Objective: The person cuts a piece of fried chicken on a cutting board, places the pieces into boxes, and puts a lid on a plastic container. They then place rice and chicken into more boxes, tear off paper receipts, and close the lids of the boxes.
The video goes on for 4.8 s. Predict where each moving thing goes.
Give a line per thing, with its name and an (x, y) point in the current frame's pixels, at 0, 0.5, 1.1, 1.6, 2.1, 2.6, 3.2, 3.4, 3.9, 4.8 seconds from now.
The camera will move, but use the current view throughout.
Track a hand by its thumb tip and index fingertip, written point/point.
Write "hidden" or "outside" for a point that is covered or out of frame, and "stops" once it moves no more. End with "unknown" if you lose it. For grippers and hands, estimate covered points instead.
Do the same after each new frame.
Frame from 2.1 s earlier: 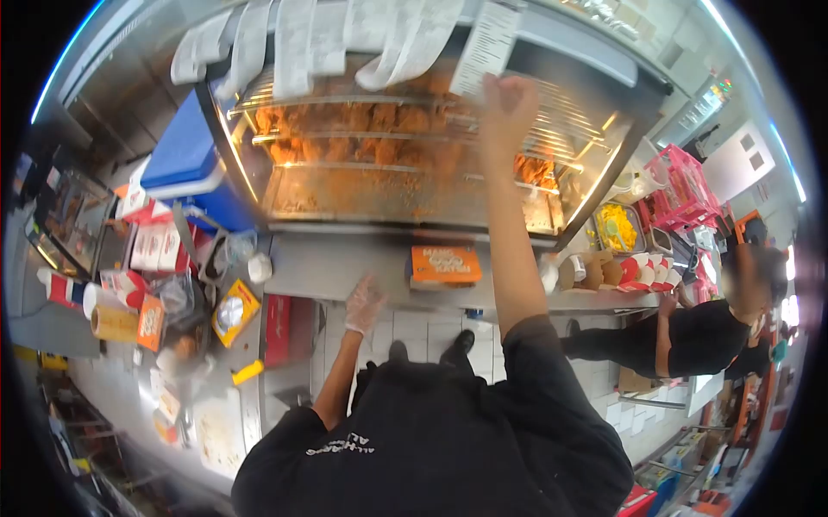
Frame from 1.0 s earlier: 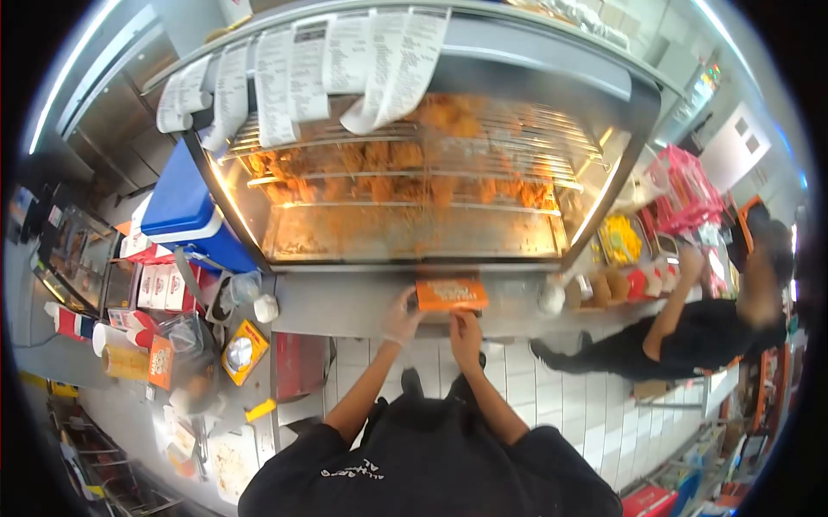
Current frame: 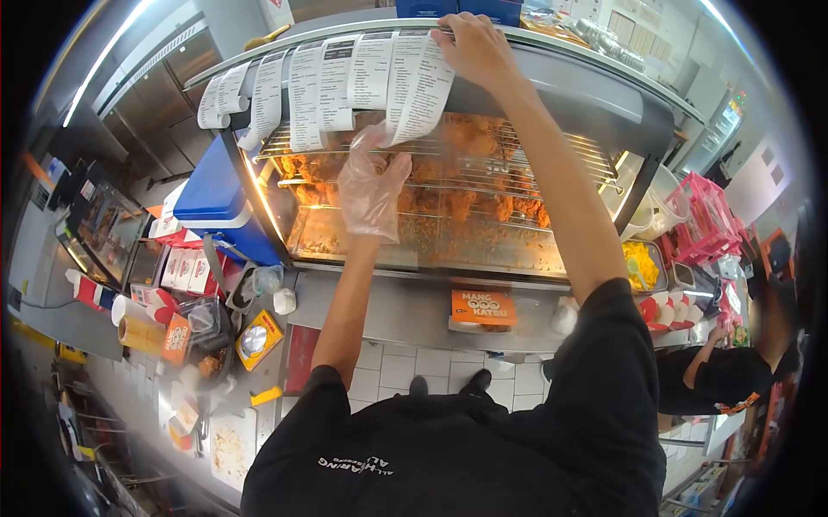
long white paper receipt: (426, 88) (464, 92) (485, 90) (483, 106) (442, 103) (444, 92) (454, 98) (515, 127) (637, 250) (635, 250)
left hand: (408, 159)/(383, 132) (463, 181)/(457, 162) (506, 159)/(495, 150) (488, 186)/(483, 185) (437, 173)/(432, 174) (418, 201)/(409, 200) (425, 344)/(425, 347) (414, 336)/(414, 335) (423, 326)/(423, 330) (408, 363)/(408, 367)
right hand: (442, 39)/(443, 22) (471, 36)/(477, 36) (483, 40)/(484, 39) (485, 41)/(482, 42) (448, 38)/(455, 30) (454, 35)/(463, 28) (468, 123)/(466, 124) (548, 154)/(540, 154) (658, 254)/(653, 250) (664, 251)/(659, 245)

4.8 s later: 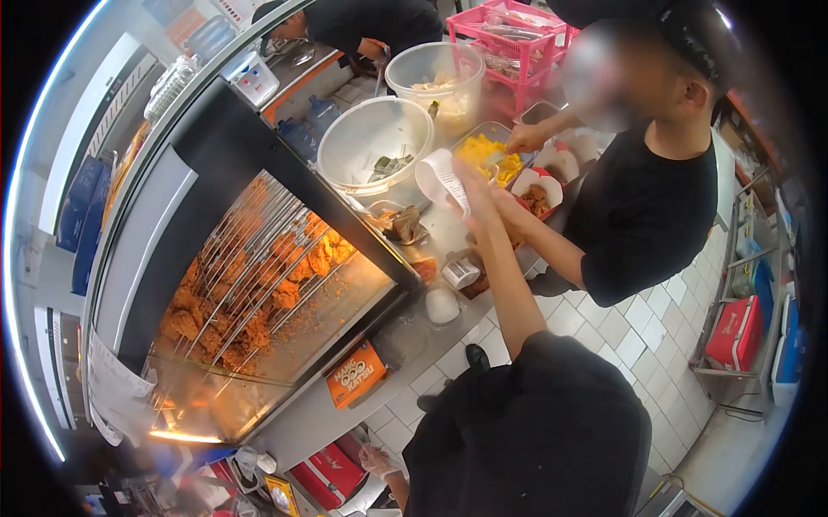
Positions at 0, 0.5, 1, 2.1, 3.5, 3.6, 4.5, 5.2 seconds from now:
long white paper receipt: (440, 178) (438, 184) (440, 177) (419, 194) (302, 245) (258, 247) (180, 300) (167, 311)
left hand: (362, 443)/(367, 444) (368, 447)/(375, 446) (372, 439)/(378, 439) (388, 468)/(386, 469) (321, 346)/(319, 344) (291, 356)/(290, 354) (237, 379)/(238, 377) (211, 380)/(212, 379)
right hand: (457, 160)/(446, 158) (455, 167)/(450, 169) (453, 158)/(453, 170) (431, 170)/(419, 173) (269, 221)/(271, 178) (188, 220)/(195, 164) (107, 282)/(100, 270) (95, 300)/(99, 285)

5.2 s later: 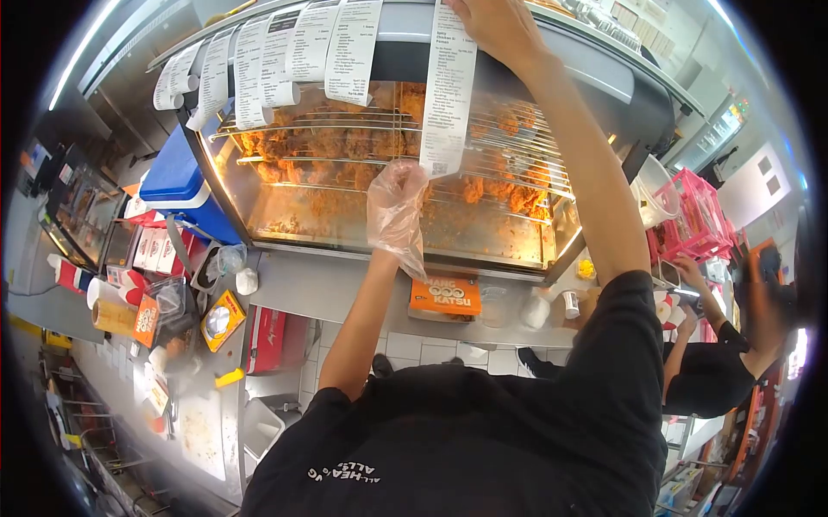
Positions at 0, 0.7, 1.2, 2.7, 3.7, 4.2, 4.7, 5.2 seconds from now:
long white paper receipt: (448, 88) (426, 81) (431, 52) hidden hidden hidden hidden hidden
white and red chicken box: hidden hidden hidden (147, 216) (127, 330) (146, 379) (197, 345) (316, 292)
white and red chicken box: hidden hidden hidden (133, 217) (133, 217) (123, 209) (222, 298) (370, 302)
left hand: (423, 171)/(422, 171) (390, 164)/(387, 160) (316, 310)/(328, 311) (177, 370)/(182, 364) (125, 343)/(126, 344) (142, 391)/(144, 392) (184, 350)/(185, 339) (320, 277)/(320, 269)
right hand: outside (418, 0)/outside (478, 254)/(477, 255) (137, 251)/(135, 226) (126, 255)/(125, 225) (129, 223)/(122, 193) (231, 319)/(234, 273) (358, 309)/(395, 304)

